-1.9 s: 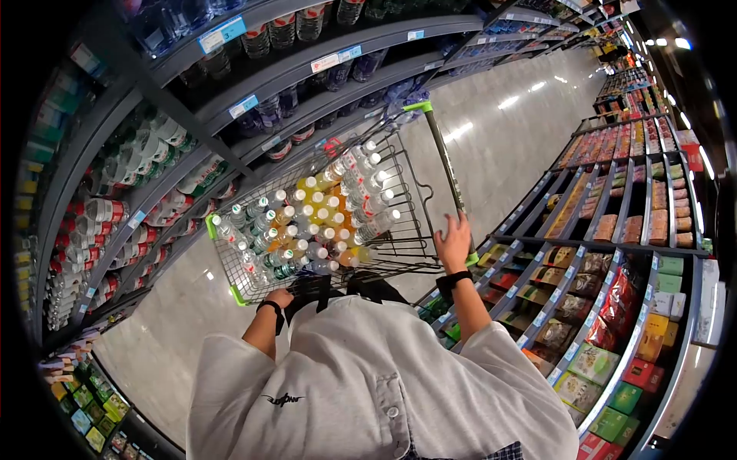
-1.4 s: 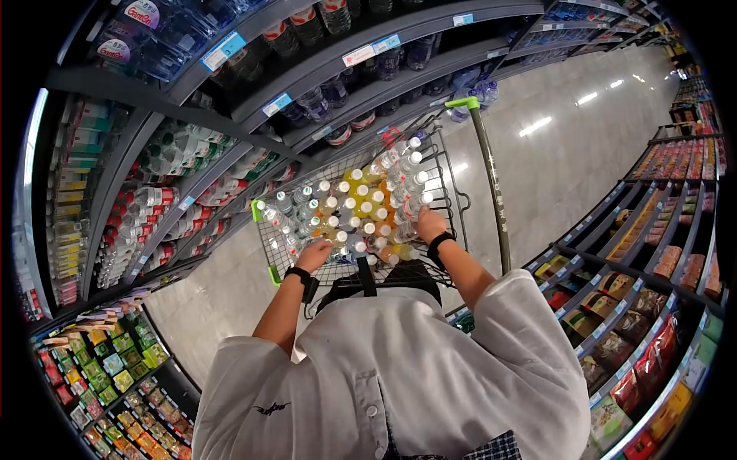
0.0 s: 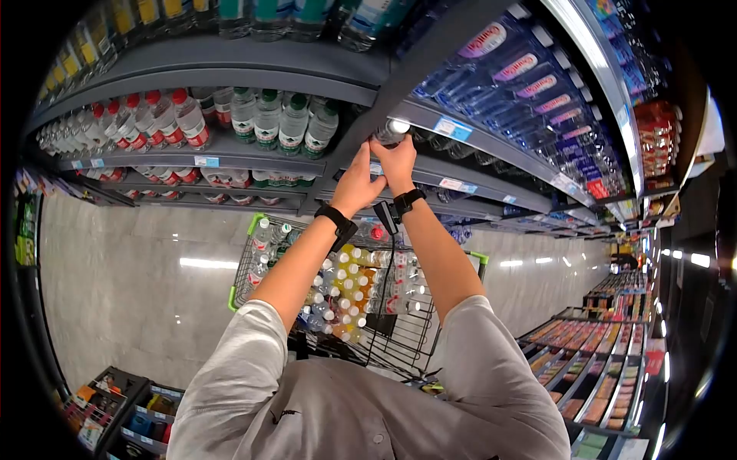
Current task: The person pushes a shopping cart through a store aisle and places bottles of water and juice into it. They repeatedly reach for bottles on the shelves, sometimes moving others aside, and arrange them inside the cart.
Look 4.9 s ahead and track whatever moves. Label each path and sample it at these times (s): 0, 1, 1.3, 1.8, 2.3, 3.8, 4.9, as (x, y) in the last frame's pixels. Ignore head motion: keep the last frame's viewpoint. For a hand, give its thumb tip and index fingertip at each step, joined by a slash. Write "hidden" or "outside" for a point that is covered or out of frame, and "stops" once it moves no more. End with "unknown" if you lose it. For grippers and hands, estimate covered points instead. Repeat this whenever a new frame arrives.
clear water bottle with red-white label: (391, 132) (372, 125) stops
clear water bottle with red-white label: (402, 306) (402, 304) (398, 304) (390, 290) (399, 215) hidden (394, 129)
clear water bottle with red-white label: (404, 291) (404, 291) (404, 291) hidden hidden (401, 288) (431, 295)
left hand: (384, 176)/(365, 138) (351, 297)/(351, 292) (374, 301)/(372, 297) (386, 304)/(384, 276) (387, 226)/(382, 200) (386, 253)/(388, 237) (426, 310)/(420, 295)
right hand: (373, 136)/(392, 126) (407, 303)/(416, 293) (402, 302)/(410, 297) (406, 294)/(407, 278) (388, 224)/(403, 199) (412, 283)/(425, 276) (471, 280)/(461, 286)

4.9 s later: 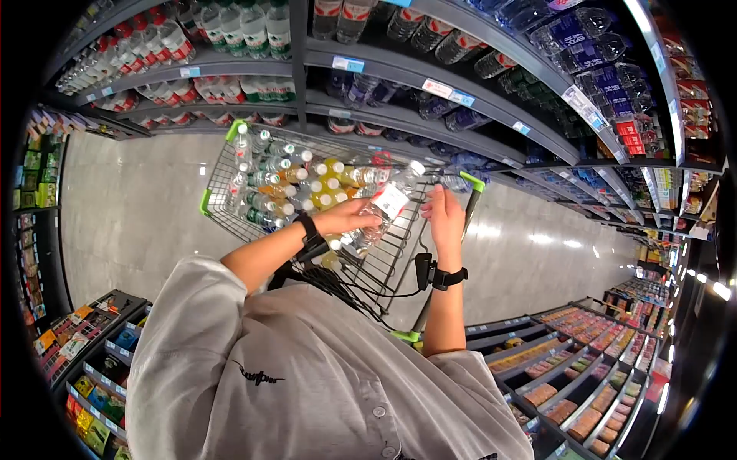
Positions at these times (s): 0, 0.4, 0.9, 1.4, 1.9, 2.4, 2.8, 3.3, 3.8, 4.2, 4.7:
clear water bottle with red-white label: (388, 204) (339, 184) (360, 96) (395, 27) (385, 21) stops
clear water bottle with red-white label: hidden hidden hidden hidden hidden (388, 191) (378, 188) (434, 153) (383, 111) (399, 103) (422, 36)
left hand: (377, 219)/(379, 205) (325, 179)/(349, 198) (337, 117)/(341, 81) (368, 50)/(372, 18) (367, 60)/(373, 30) (330, 183)/(338, 178) (354, 192)/(357, 186) (412, 187)/(420, 156) (369, 108)/(390, 129) (375, 104)/(385, 117) (400, 63)/(401, 34)
right hand: (436, 186)/(427, 197) (354, 182)/(346, 177) (342, 110)/(364, 91) (381, 32)/(402, 22) (387, 29)/(403, 21) (398, 199)/(411, 196) (384, 189)/(395, 186) (480, 124)/(480, 132) (413, 114)/(414, 100) (410, 102)/(406, 86) (406, 38)/(433, 28)

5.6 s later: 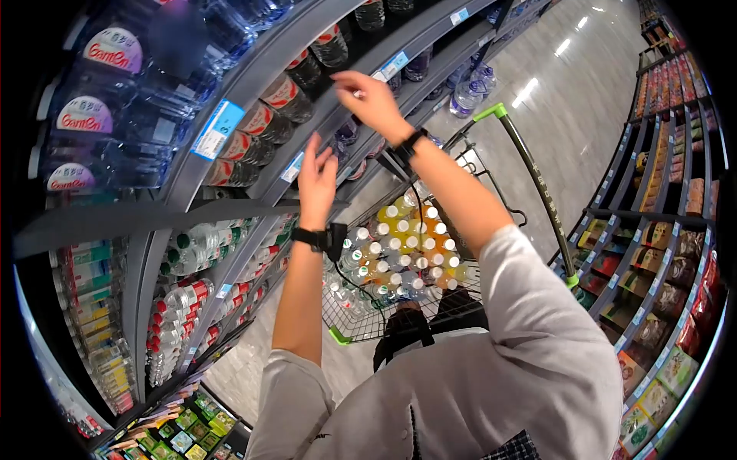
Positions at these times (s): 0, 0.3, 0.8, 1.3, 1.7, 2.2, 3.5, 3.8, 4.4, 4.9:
wire shopping cart with green corners: (438, 242) (438, 242) (438, 242) (438, 242) (438, 242) (438, 242) (438, 242) (423, 240) (421, 246) (448, 257)
clear water bottle with red-white label: hidden (427, 184) (425, 186) (415, 230) (408, 239) (419, 249) (311, 80) stops
left hand: (333, 157)/(319, 134) (408, 204)/(410, 193) (412, 209)/(408, 195) (423, 240)/(398, 217) (417, 255)/(413, 236) (426, 274)/(423, 247) (369, 250)/(357, 228) (366, 332)/(360, 323) (393, 330)/(386, 322) (382, 326)/(379, 319)
right hand: (343, 96)/(343, 80) (440, 190)/(445, 183) (433, 176)/(444, 167) (412, 217)/(423, 204) (417, 194)/(418, 205) (429, 266)/(410, 242) (370, 98)/(373, 69) (548, 239)/(568, 209) (551, 273)/(553, 264) (564, 325)/(569, 320)

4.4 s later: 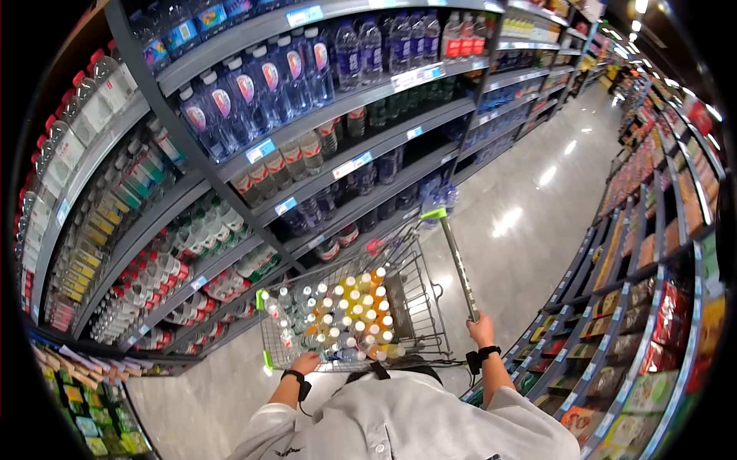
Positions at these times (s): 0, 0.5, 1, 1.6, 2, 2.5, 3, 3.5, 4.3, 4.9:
wire shopping cart with green corners: (363, 305) (383, 324) (384, 338) (389, 322) (395, 306) (410, 281) (412, 261) (418, 245) stops
clear water bottle with red-white label: (273, 307) (273, 307) (273, 307) (273, 307) (273, 307) (273, 307) (273, 307) (273, 307) (325, 276) (328, 277)
left hand: (321, 357)/(318, 353) (314, 358)/(314, 355) (335, 390)/(329, 382) (338, 381)/(337, 376) (355, 375)/(351, 369) (376, 364)/(366, 355) (353, 363)/(347, 358) (341, 325)/(338, 320) (327, 289)/(320, 282) (315, 285)/(309, 275)
right hand: (468, 320)/(471, 315) (489, 373)/(497, 373) (490, 395)/(498, 399) (500, 365)/(508, 370) (512, 332)/(518, 335) (522, 283)/(527, 283) (505, 268)/(517, 249) (454, 286)/(454, 279) (324, 268)/(326, 266) (323, 274)/(324, 265)

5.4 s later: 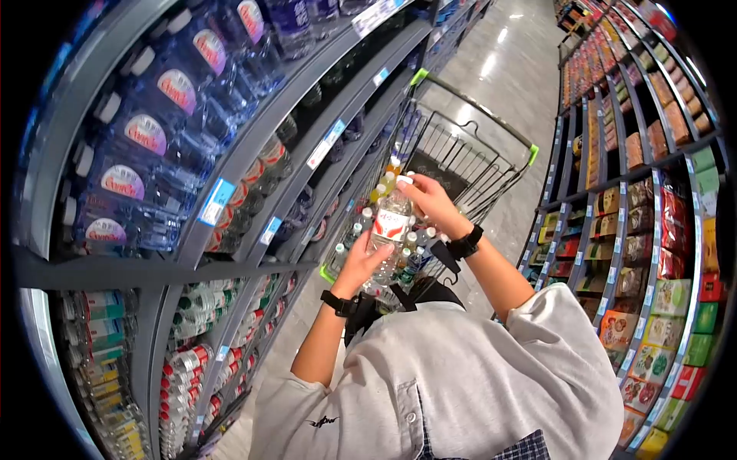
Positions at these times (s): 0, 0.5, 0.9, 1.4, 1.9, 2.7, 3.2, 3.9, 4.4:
clear water bottle with red-white label: (390, 228) (347, 181) (280, 150) (279, 136) (283, 135) (291, 132) stops
clear water bottle with red-white label: hidden hidden hidden hidden (373, 286) (379, 279) (397, 241) (408, 202) (396, 192)
left hand: (389, 243)/(385, 229) (379, 186)/(358, 163) (328, 144)/(298, 131) (319, 160)/(296, 152) (373, 296)/(369, 293) (364, 302)/(359, 294) (397, 243)/(404, 241) (416, 204)/(423, 203) (417, 211)/(400, 198)
right hand: (399, 184)/(396, 185) (375, 181)/(369, 155) (311, 137)/(303, 112) (300, 138)/(299, 123) (377, 282)/(374, 276) (375, 276)/(370, 266) (397, 199)/(386, 203) (428, 175)/(411, 168) (410, 201)/(390, 184)

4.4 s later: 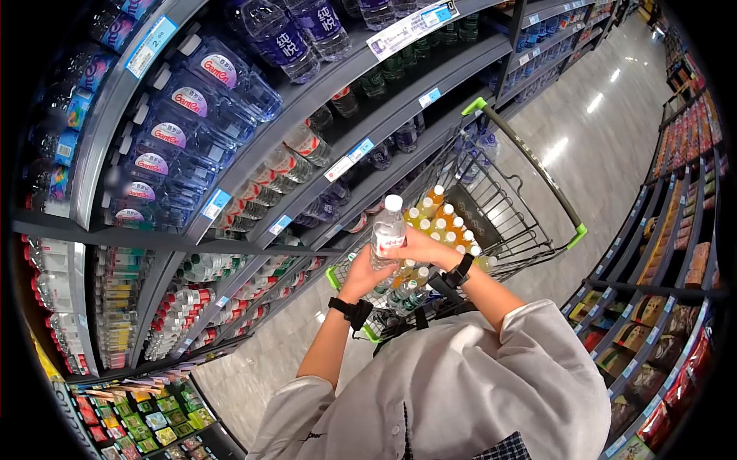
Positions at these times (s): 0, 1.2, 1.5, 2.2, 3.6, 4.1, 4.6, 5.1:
wire shopping cart with green corners: (455, 224) (455, 224) (455, 224) (453, 246) (530, 253) (546, 223) (557, 202) (554, 186)
clear water bottle with red-white label: (388, 233) (329, 121) (327, 124) (327, 124) hidden hidden hidden hidden
left hand: (395, 262)/(387, 241) (359, 245)/(355, 232) (363, 323)/(360, 316) (396, 321)/(394, 314) (469, 330)/(465, 327) (474, 321)/(466, 316) (468, 297)/(464, 294) (435, 241)/(434, 246)
right hand: (383, 252)/(378, 225) (330, 128)/(335, 103) (489, 185)/(493, 171) (571, 240)/(578, 235) (629, 248)/(633, 247) (637, 211)/(642, 202) (562, 279)/(563, 264) (527, 268)/(528, 266)

